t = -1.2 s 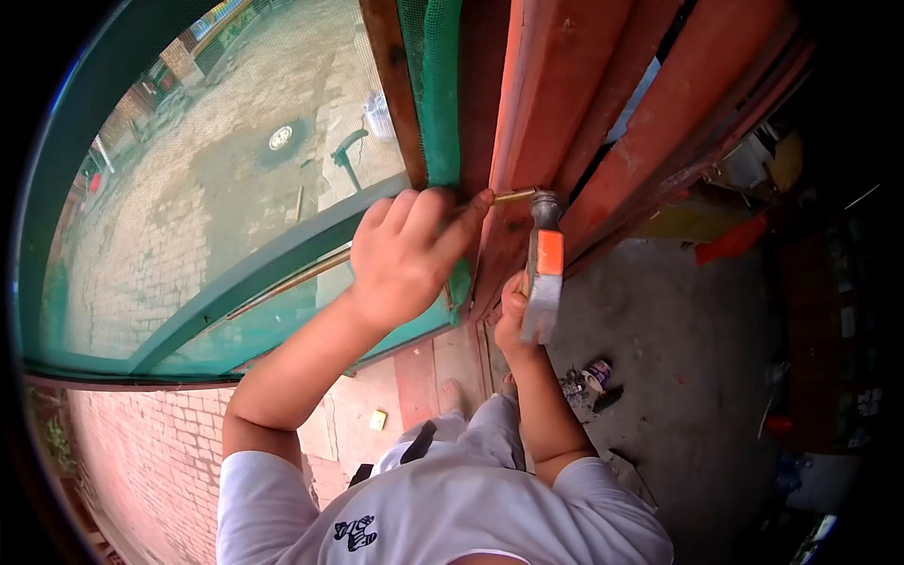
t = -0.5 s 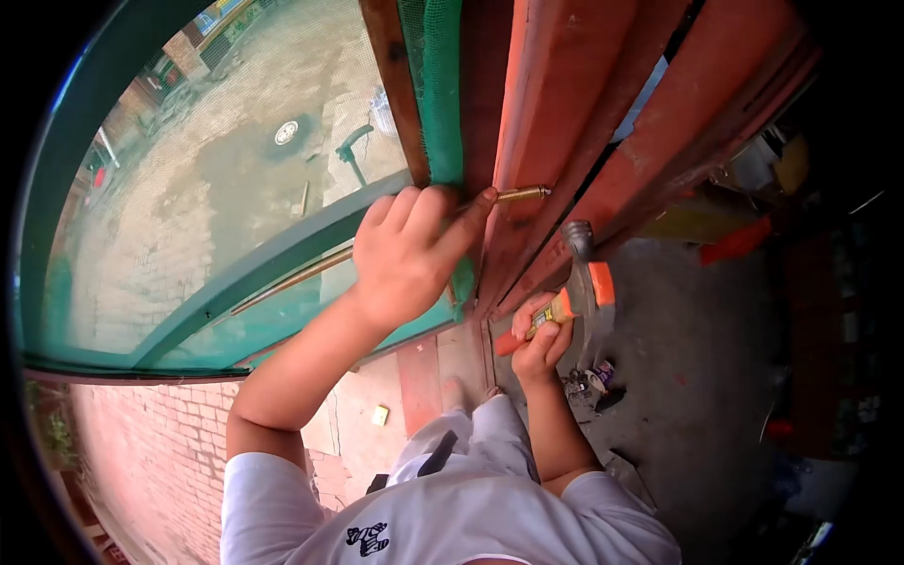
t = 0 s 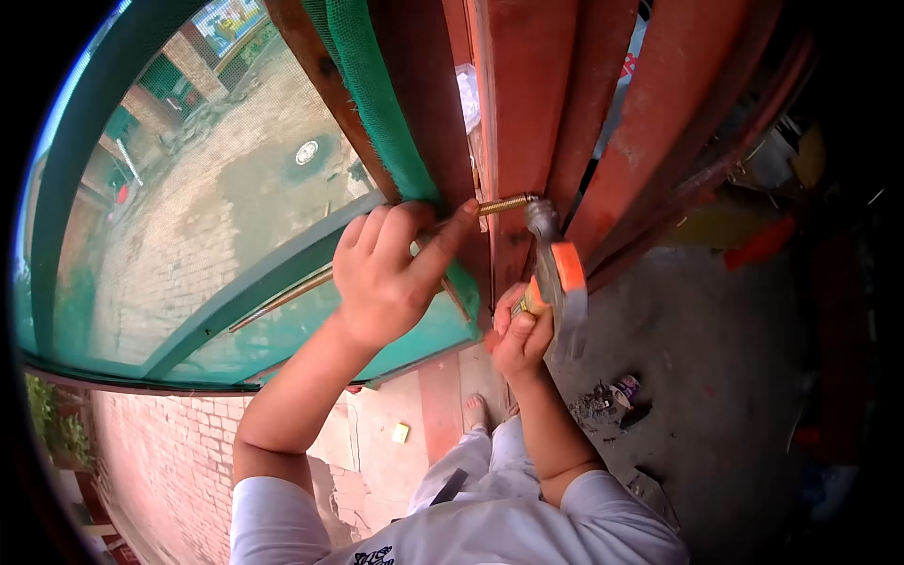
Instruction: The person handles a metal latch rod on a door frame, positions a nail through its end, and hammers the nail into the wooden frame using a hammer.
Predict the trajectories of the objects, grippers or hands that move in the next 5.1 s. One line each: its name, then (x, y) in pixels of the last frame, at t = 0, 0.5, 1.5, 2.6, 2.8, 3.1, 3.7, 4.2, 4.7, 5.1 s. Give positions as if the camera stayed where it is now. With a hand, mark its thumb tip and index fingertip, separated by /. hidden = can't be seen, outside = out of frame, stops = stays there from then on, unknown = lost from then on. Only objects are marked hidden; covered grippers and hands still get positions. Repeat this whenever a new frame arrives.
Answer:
claw hammer with orange and yellow handle: (552, 282) (589, 307) (560, 309) (571, 275) (625, 342) (608, 325) (632, 320) (623, 275) (641, 320) (593, 337)
long brass-colored latch rod: (490, 208) (493, 208) (482, 206) (475, 209) (474, 208) (474, 209) (470, 207) (472, 207) (477, 208) (495, 215)
left hand: (423, 240)/(471, 204) (427, 247)/(468, 205) (430, 252)/(466, 202) (428, 254)/(460, 203) (428, 255)/(459, 204) (433, 260)/(456, 209) (428, 266)/(443, 225) (432, 263)/(449, 222) (433, 253)/(457, 205) (441, 265)/(471, 219)
right hand: (526, 332)/(518, 310) (549, 342)/(527, 319) (552, 333)/(577, 301) (564, 311)/(581, 291) (571, 323)/(587, 302) (556, 331)/(572, 312) (572, 330)/(584, 307) (585, 319)/(592, 314) (580, 344)/(579, 331) (573, 369)/(564, 350)

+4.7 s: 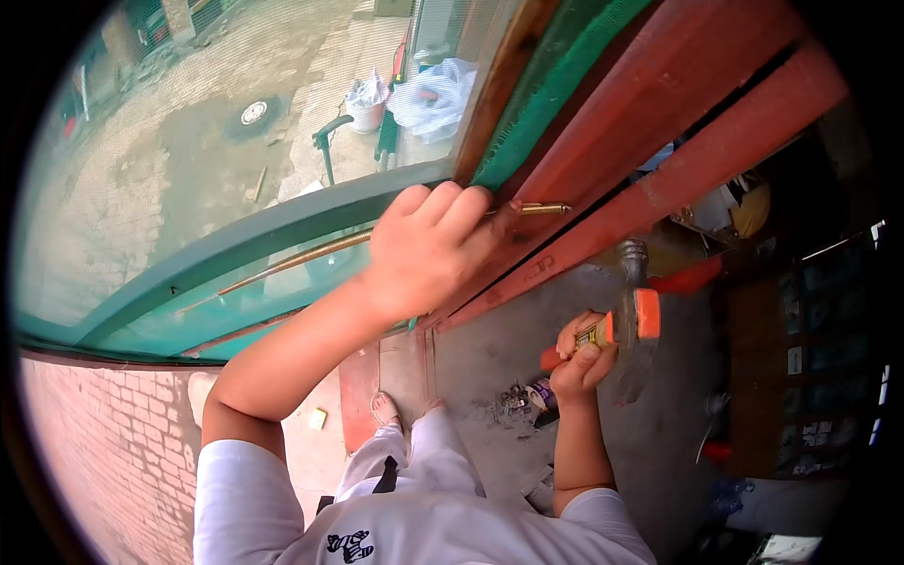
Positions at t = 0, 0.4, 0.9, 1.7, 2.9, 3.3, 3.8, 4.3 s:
claw hammer with orange and yellow handle: (623, 322) (572, 334) (557, 335) (571, 299) (616, 390) (591, 362) (569, 283) (616, 358)
long brass-colored latch rod: (531, 208) (538, 217) (539, 218) (551, 213) (545, 218) (540, 218) stops
left hand: (473, 239)/(516, 201) (475, 251)/(522, 215) (491, 239)/(525, 212) (475, 245)/(538, 211) (482, 244)/(523, 215) (483, 246)/(503, 225) (477, 244)/(517, 213) (479, 245)/(522, 214)
right hand: (574, 336)/(565, 326) (557, 359)/(543, 343) (547, 360)/(526, 360) (560, 331)/(552, 311) (574, 400)/(560, 359) (555, 360)/(537, 335) (558, 320)/(534, 316) (583, 345)/(548, 329)

